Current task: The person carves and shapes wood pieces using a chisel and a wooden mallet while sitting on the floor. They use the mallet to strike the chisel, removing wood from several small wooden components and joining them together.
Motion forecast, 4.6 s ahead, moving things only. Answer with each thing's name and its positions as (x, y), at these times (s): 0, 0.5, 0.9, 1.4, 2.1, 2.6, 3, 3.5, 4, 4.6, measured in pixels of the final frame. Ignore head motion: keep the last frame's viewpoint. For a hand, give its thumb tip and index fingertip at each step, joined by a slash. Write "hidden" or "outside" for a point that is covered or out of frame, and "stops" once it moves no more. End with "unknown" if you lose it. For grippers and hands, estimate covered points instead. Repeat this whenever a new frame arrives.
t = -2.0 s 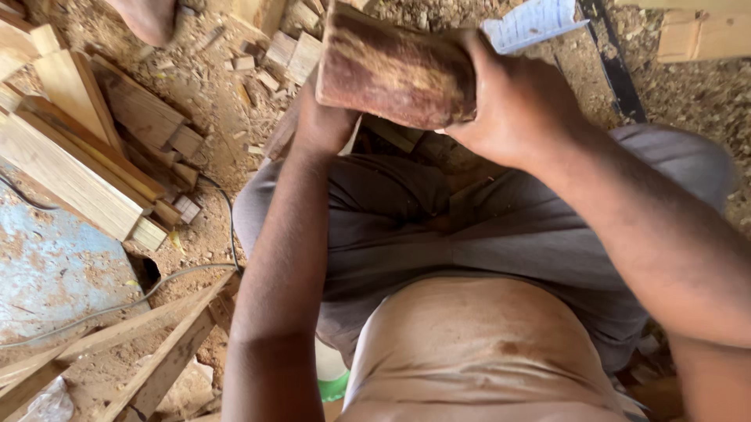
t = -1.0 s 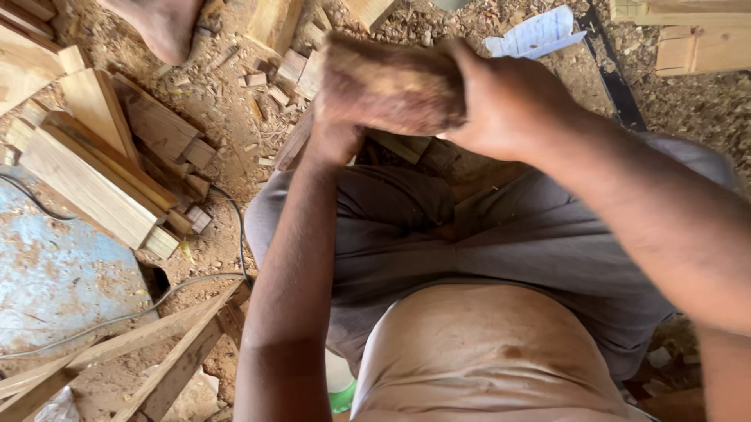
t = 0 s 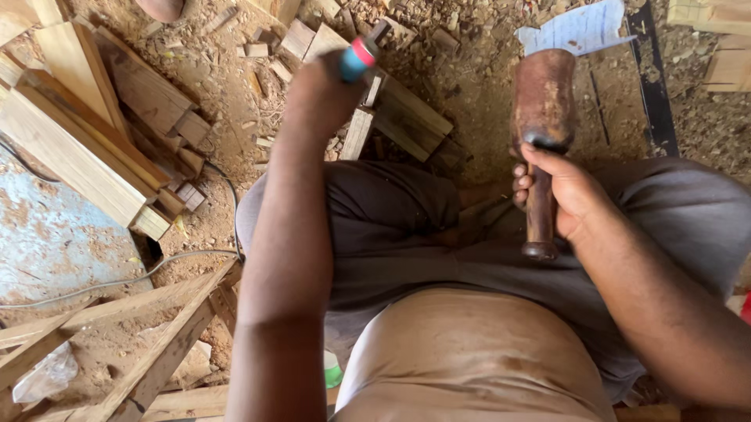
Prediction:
wooden mallet: (543, 123) (539, 111) (544, 108) (546, 108) (618, 98) (672, 97) (577, 100) (598, 87) (718, 133) (552, 80)
chisel with teal and pink handle: (354, 63) (370, 103) (393, 125) (442, 48) (498, 56) (495, 56) (458, 34) (471, 44) (473, 51) (449, 54)
dark two-tone plank with tenon: (352, 64) (349, 82) (344, 86) stops
short pale wood piece with tenon: (358, 129) (378, 132) (394, 134) (413, 136) hidden hidden (402, 138) stops
left hand: (364, 79)/(358, 64) (376, 121)/(355, 108) (406, 132)/(395, 101) (452, 66)/(451, 32) (509, 82)/(513, 49) (504, 76)/(500, 41) (473, 53)/(470, 13) (496, 66)/(479, 32) (492, 74)/(481, 44) (476, 75)/(468, 54)
right hand: (527, 147)/(522, 155) (522, 134)/(514, 142) (526, 130)/(518, 139) (524, 131)/(520, 139) (572, 106)/(586, 94) (592, 108)/(606, 101) (540, 136)/(550, 121) (558, 118)/(581, 86) (674, 122)/(682, 116) (536, 127)/(564, 77)

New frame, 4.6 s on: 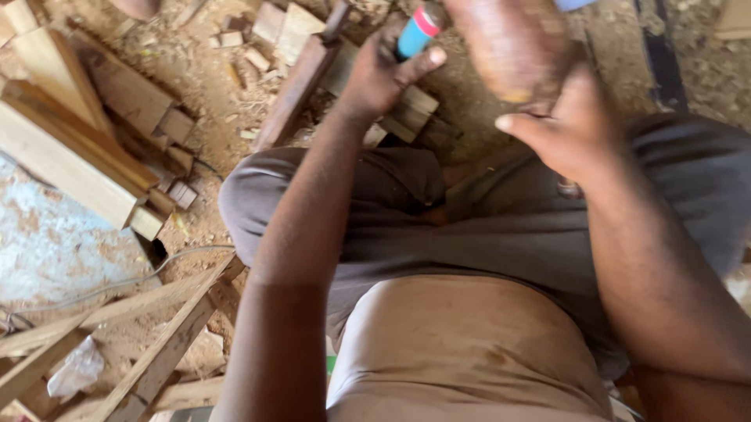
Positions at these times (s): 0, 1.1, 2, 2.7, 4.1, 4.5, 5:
wooden mallet: (519, 59) (555, 49) (559, 41) (522, 65) (634, 32) (607, 40) (627, 31)
chisel with teal and pink handle: (414, 35) (341, 84) (348, 64) (337, 105) (368, 108) (336, 107) (372, 83)
dark two-tone plank with tenon: (296, 89) (315, 66) (284, 89) stops
left hand: (443, 56)/(436, 32) (373, 116)/(335, 49) (373, 75)/(368, 54) (376, 120)/(372, 102) (359, 124)/(353, 115) (371, 94)/(370, 96) (393, 85)/(361, 75)
right hand: (505, 112)/(532, 54) (530, 81)/(535, 81) (533, 84)/(541, 85) (448, 173)/(471, 115) (616, 81)/(589, 85) (591, 91)/(570, 91) (621, 75)/(589, 86)

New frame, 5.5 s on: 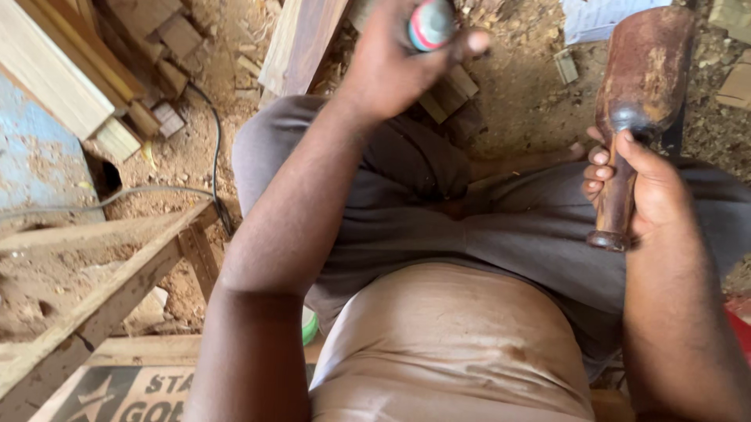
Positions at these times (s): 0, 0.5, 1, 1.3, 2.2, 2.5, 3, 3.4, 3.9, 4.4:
wooden mallet: (640, 94) (637, 100) (636, 102) (638, 105) (521, 155) (602, 143) (504, 99) (730, 139) outside (670, 127)
chisel with teal and pink handle: (429, 26) (441, 53) (436, 65) (427, 42) (420, 93) (431, 103) (413, 81) (420, 91) (416, 89) (350, 10)
left hand: (481, 45)/(454, 30) (492, 84)/(487, 47) (486, 95)/(485, 64) (483, 86)/(483, 58) (447, 124)/(457, 93) (458, 136)/(468, 113) (455, 114)/(460, 87) (453, 124)/(458, 86) (451, 122)/(458, 98) outside/(397, 17)
right hand: (626, 134)/(593, 135) (620, 137)/(593, 137) (611, 141)/(595, 139) (597, 153)/(598, 148) (470, 234)/(547, 170) (492, 249)/(636, 149) (497, 197)/(559, 103) (490, 200)/(538, 119) (491, 219)/(538, 138) (626, 216)/(656, 196)

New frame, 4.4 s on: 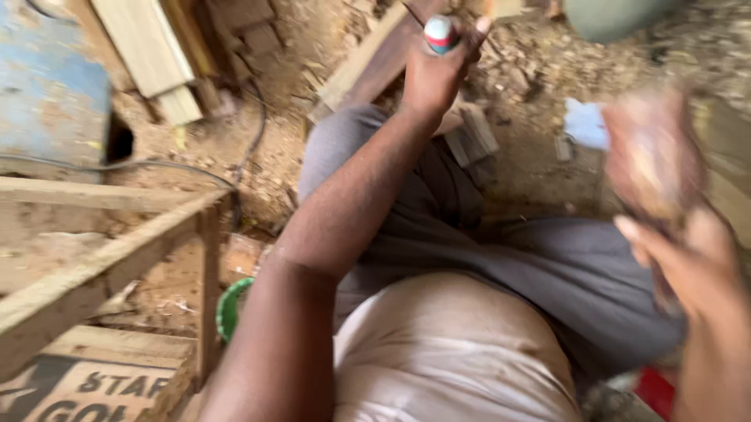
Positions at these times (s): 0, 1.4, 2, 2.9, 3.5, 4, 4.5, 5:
wooden mallet: (657, 164) (676, 125) (622, 146) (629, 130) (549, 128) (580, 142) (567, 138) (564, 138)
chisel with teal and pink handle: (439, 35) (578, 61) (555, 65) (509, 72) (485, 70) (474, 29) (456, 38) (401, 87)
short pale wood piece with tenon: hidden hidden hidden hidden hidden hidden (430, 87) (433, 105)
left hand: (481, 36)/(472, 50) (575, 83)/(578, 67) (563, 52)/(556, 55) (546, 95)/(532, 85) (505, 92)/(508, 75) (506, 42)/(496, 13) (452, 62)/(465, 26) (422, 97)/(418, 83)
right hand: (625, 226)/(643, 217) (634, 173)/(642, 172) (596, 197)/(588, 190) (575, 179)/(583, 174) (552, 177)/(568, 153) (561, 178)/(557, 179) (564, 161)/(542, 164) (554, 161)/(536, 164)

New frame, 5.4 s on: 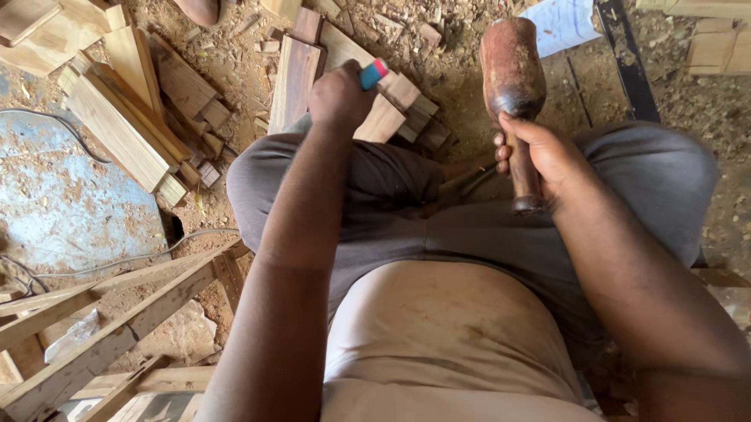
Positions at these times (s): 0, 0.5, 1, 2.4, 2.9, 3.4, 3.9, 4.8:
wooden mallet: (514, 88) (520, 82) (530, 81) (591, 58) (583, 63) (560, 70) (580, 71) (428, 94)
chisel with teal and pink handle: (358, 84) (392, 44) (480, 19) (429, 18) (336, 84) (353, 78) (380, 93) (394, 97)
left hand: (380, 85)/(357, 77) (396, 52)/(395, 36) (486, 38)/(491, 7) (440, 19)/(419, 6) (387, 81)/(359, 85) (391, 76)/(373, 67) (407, 109)/(405, 92) (416, 114)/(415, 91)
right hand: (507, 117)/(502, 129) (509, 110)/(507, 124) (519, 111)/(515, 119) (554, 91)/(566, 78) (554, 98)/(569, 85) (506, 159)/(523, 131) (450, 152)/(475, 124) (468, 143)/(478, 96)

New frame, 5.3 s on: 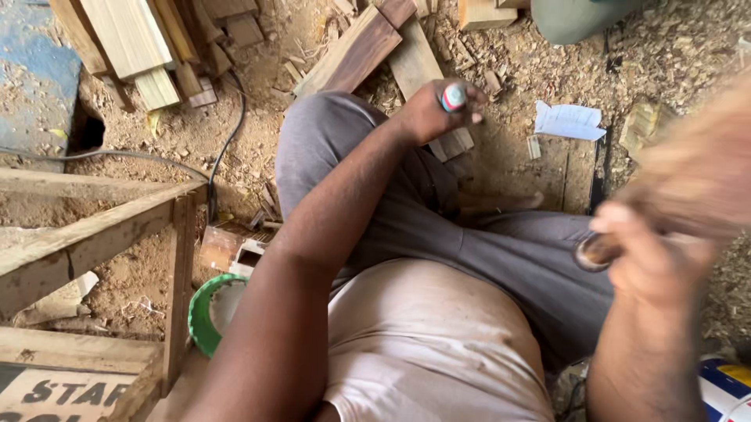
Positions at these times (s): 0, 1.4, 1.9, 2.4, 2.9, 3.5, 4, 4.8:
wooden mallet: (698, 182) (512, 136) (669, 228) (629, 244) (605, 263) (623, 158) (630, 202) hidden
chisel with teal and pink handle: (452, 97) (457, 119) (472, 79) (539, 86) (535, 102) (545, 97) (548, 99) (544, 80)
left hand: (476, 117)/(479, 100) (479, 132)/(476, 112) (479, 89)/(475, 57) (539, 95)/(533, 85) (535, 105)/(533, 98) (538, 100)/(538, 105) (539, 101)/(538, 104) (536, 71)/(524, 80)
right hand: (617, 204)/(644, 181) (517, 199)/(540, 174) (637, 273)/(647, 262) (611, 285)/(612, 299) (603, 310)/(601, 329) (575, 186)/(588, 181) (629, 183)/(623, 182) unknown

